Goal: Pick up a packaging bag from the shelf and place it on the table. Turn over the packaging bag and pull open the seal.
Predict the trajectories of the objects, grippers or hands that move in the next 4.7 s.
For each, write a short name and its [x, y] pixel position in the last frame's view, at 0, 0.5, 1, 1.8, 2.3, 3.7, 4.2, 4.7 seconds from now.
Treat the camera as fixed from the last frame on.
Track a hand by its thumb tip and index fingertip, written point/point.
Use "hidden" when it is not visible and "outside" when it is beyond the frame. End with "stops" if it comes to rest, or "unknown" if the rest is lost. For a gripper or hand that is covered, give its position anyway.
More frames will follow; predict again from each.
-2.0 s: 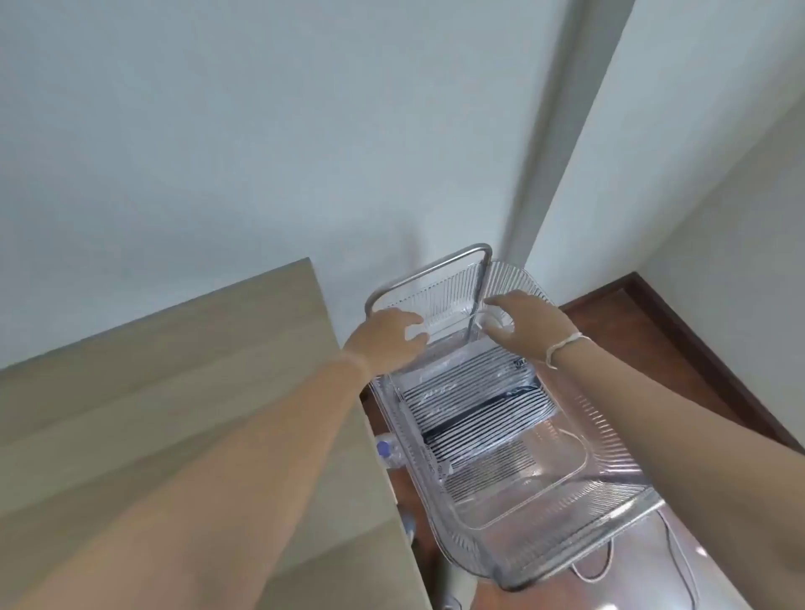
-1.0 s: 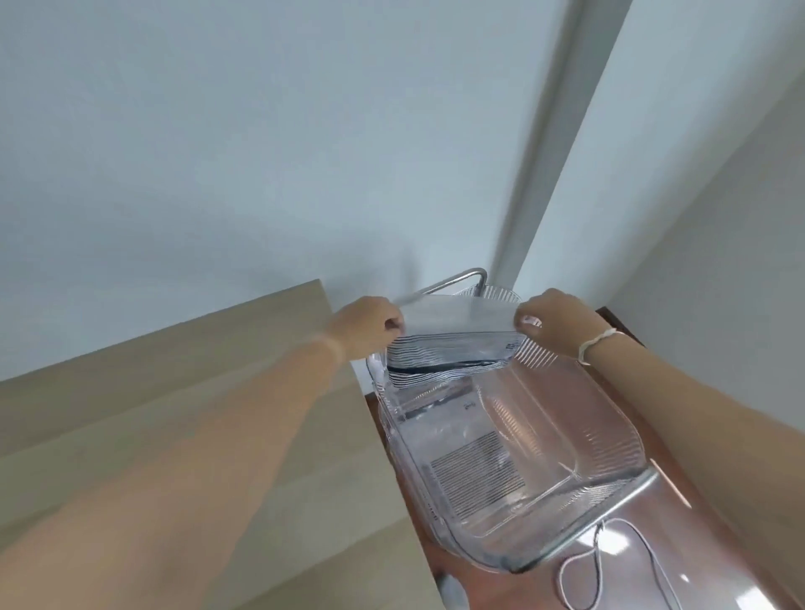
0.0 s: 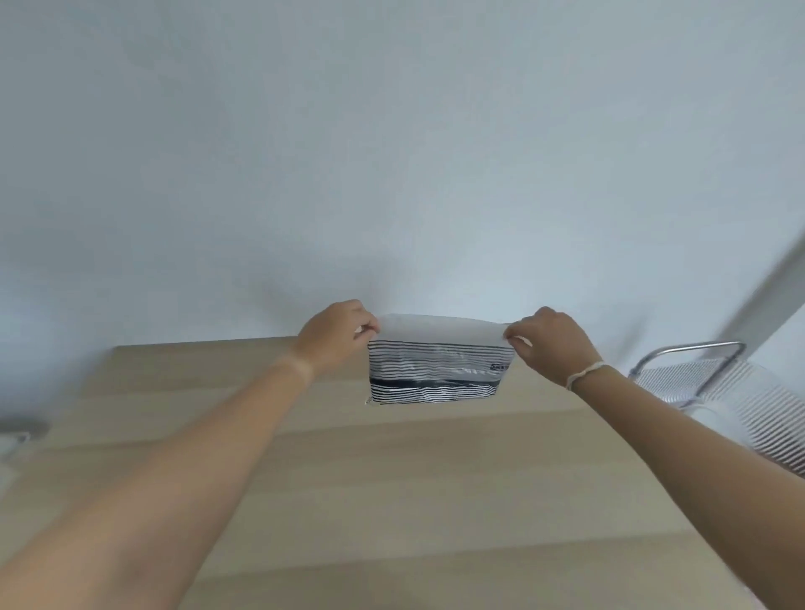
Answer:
clear zip bag with black stripes: [438, 361] [433, 417] [439, 366] [444, 421] [443, 432] [453, 406] [474, 416] [450, 422]
left hand: [370, 331]/[376, 335] [362, 371]/[372, 378] [371, 358]/[377, 362] [412, 388]/[420, 381] [415, 419]/[419, 408] [398, 348]/[399, 351] [444, 368]/[451, 339] [436, 364]/[424, 375]
right hand: [514, 331]/[505, 333] [501, 368]/[495, 374] [510, 365]/[505, 362] [466, 403]/[460, 390] [453, 409]/[447, 407] [490, 392]/[507, 404] [478, 374]/[479, 379] [488, 393]/[504, 396]

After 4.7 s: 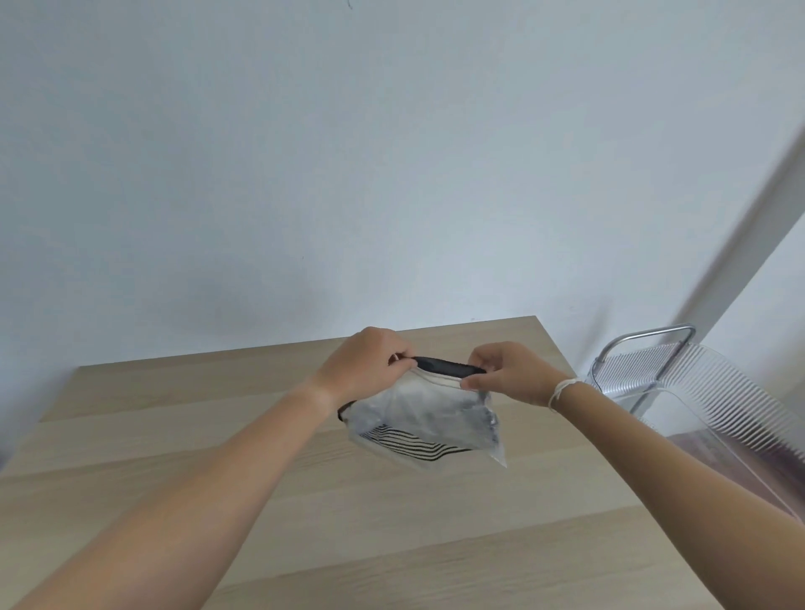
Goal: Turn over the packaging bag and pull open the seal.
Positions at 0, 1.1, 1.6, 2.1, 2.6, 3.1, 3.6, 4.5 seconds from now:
clear zip bag with black stripes: [425, 413] [402, 424] [441, 408] [450, 416] [428, 424] [459, 395] [442, 415] [448, 414]
left hand: [410, 360]/[399, 371] [418, 350]/[433, 352] [424, 342]/[434, 343] [452, 362]/[464, 352] [433, 348]/[430, 356] [412, 363]/[411, 370] [391, 362]/[392, 357] [409, 350]/[411, 359]
right hand: [461, 384]/[476, 386] [458, 390]/[468, 385] [481, 350]/[498, 364] [460, 356]/[478, 369] [455, 406]/[466, 402] [469, 352]/[507, 368] [462, 382]/[473, 388] [490, 378]/[497, 385]

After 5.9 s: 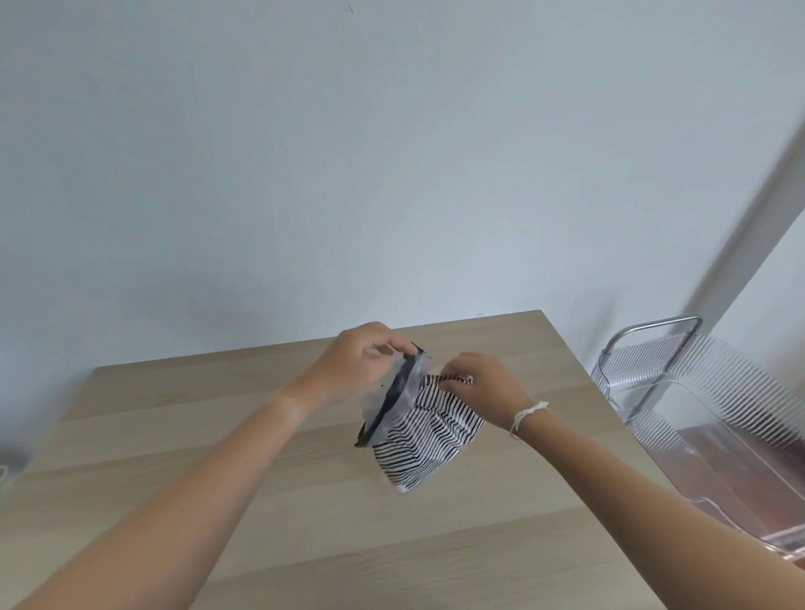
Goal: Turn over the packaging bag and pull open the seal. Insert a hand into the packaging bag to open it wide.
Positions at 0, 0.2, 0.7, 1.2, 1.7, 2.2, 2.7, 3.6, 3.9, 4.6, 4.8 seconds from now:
clear zip bag with black stripes: [418, 423] [417, 413] [423, 393] [412, 384] [442, 345] [425, 359] [432, 382] [438, 379] [427, 381] [416, 368] [436, 361]
left hand: [394, 356]/[422, 353] [420, 366]/[422, 341] [362, 325]/[364, 331] [428, 307]/[432, 300] [377, 380]/[361, 337] [388, 360]/[384, 345] [387, 368]/[382, 354] [414, 330]/[427, 325] [385, 328]/[404, 325] [341, 313]/[352, 315] [347, 349]/[358, 347]
right hand: [440, 379]/[440, 381] [437, 379]/[438, 380] [486, 371]/[492, 378] [429, 333]/[423, 343] [485, 288]/[470, 294] [479, 318]/[477, 294] [434, 321]/[441, 339] [429, 332]/[442, 261] [450, 342]/[458, 346] [492, 317]/[485, 328] [497, 290]/[490, 305]

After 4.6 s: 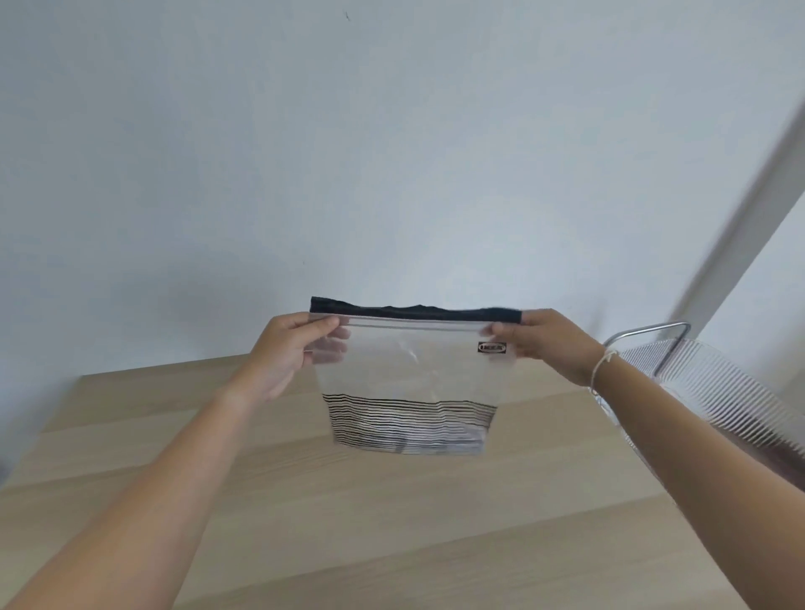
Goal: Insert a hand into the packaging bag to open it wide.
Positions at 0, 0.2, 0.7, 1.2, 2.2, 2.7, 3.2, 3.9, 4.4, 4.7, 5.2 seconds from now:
clear zip bag with black stripes: [413, 377] [433, 370] [417, 396] [413, 376] [418, 393] [412, 400] [408, 402] [412, 402] [407, 406] [415, 403] [419, 404]
left hand: [337, 321]/[348, 324] [343, 358]/[354, 356] [416, 352]/[420, 351] [417, 335]/[421, 341] [429, 334]/[431, 334] [430, 346]/[424, 351] [436, 343]/[431, 344] [439, 335]/[435, 345] [439, 338]/[433, 353] [426, 346]/[415, 356] [430, 348]/[422, 354]
right hand: [488, 326]/[481, 336] [493, 299]/[486, 313] [452, 315]/[457, 322] [452, 305]/[459, 313] [446, 310]/[452, 316] [450, 317]/[451, 325] [446, 319]/[449, 323] [448, 313]/[451, 322] [451, 316]/[452, 325] [458, 318]/[459, 324] [448, 319]/[453, 328]

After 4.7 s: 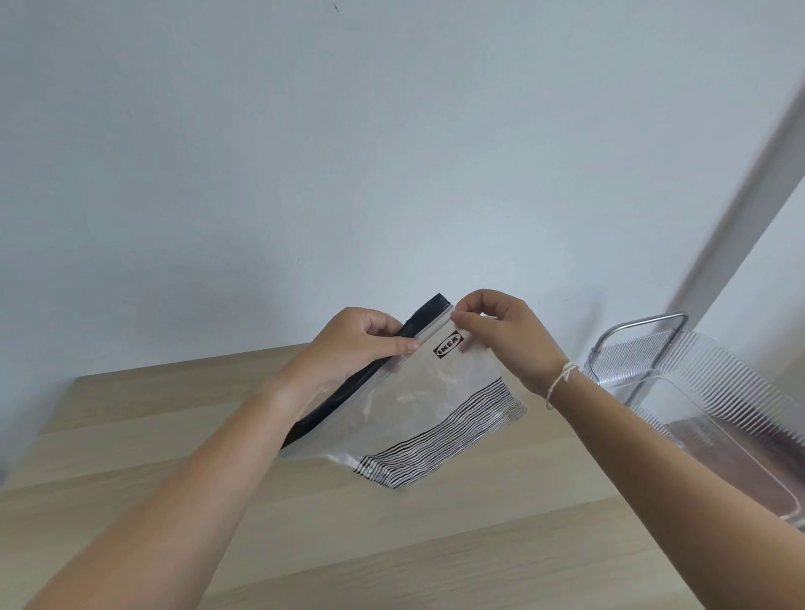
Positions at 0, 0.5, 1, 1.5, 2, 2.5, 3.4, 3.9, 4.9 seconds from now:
clear zip bag with black stripes: [410, 400] [414, 401] [413, 400] [414, 401] [409, 405] [408, 403] [419, 402] [432, 388] [422, 371]
left hand: [421, 342]/[410, 353] [425, 344]/[416, 350] [427, 343]/[414, 355] [428, 345]/[412, 354] [432, 346]/[419, 355] [431, 356]/[407, 370] [427, 363]/[425, 363] [409, 366]/[407, 367] [395, 349]/[387, 353]
right hand: [452, 313]/[453, 319] [442, 315]/[447, 324] [444, 312]/[445, 321] [449, 311]/[448, 320] [449, 313]/[450, 325] [450, 326]/[454, 328] [446, 341]/[448, 337] [465, 320]/[468, 321] [497, 292]/[493, 303]

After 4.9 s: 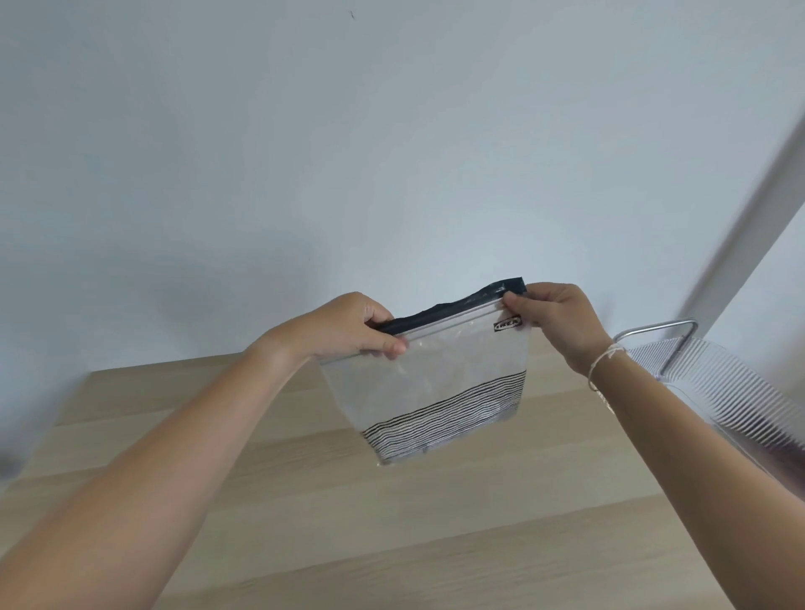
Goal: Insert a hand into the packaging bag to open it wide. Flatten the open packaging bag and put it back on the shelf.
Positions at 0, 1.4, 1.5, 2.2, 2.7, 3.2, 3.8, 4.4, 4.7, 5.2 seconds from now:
clear zip bag with black stripes: [430, 371] [437, 369] [442, 371] [420, 448] [416, 452] [418, 452] [422, 452] [543, 401] [670, 381] [705, 419]
left hand: [404, 349]/[396, 352] [341, 316]/[345, 324] [337, 315]/[347, 323] [369, 401]/[357, 379] [403, 436]/[388, 404] [403, 439]/[389, 410] [367, 422]/[353, 398] [470, 377]/[475, 358] [593, 368]/[589, 347] [646, 409]/[628, 391]
right hand: [505, 294]/[501, 305] [535, 316]/[522, 332] [543, 308]/[526, 324] [443, 404]/[452, 379] [424, 435]/[431, 403] [423, 438]/[431, 405] [475, 466]/[490, 437] [626, 437]/[612, 406] [766, 406]/[747, 378] [793, 436]/[760, 411]

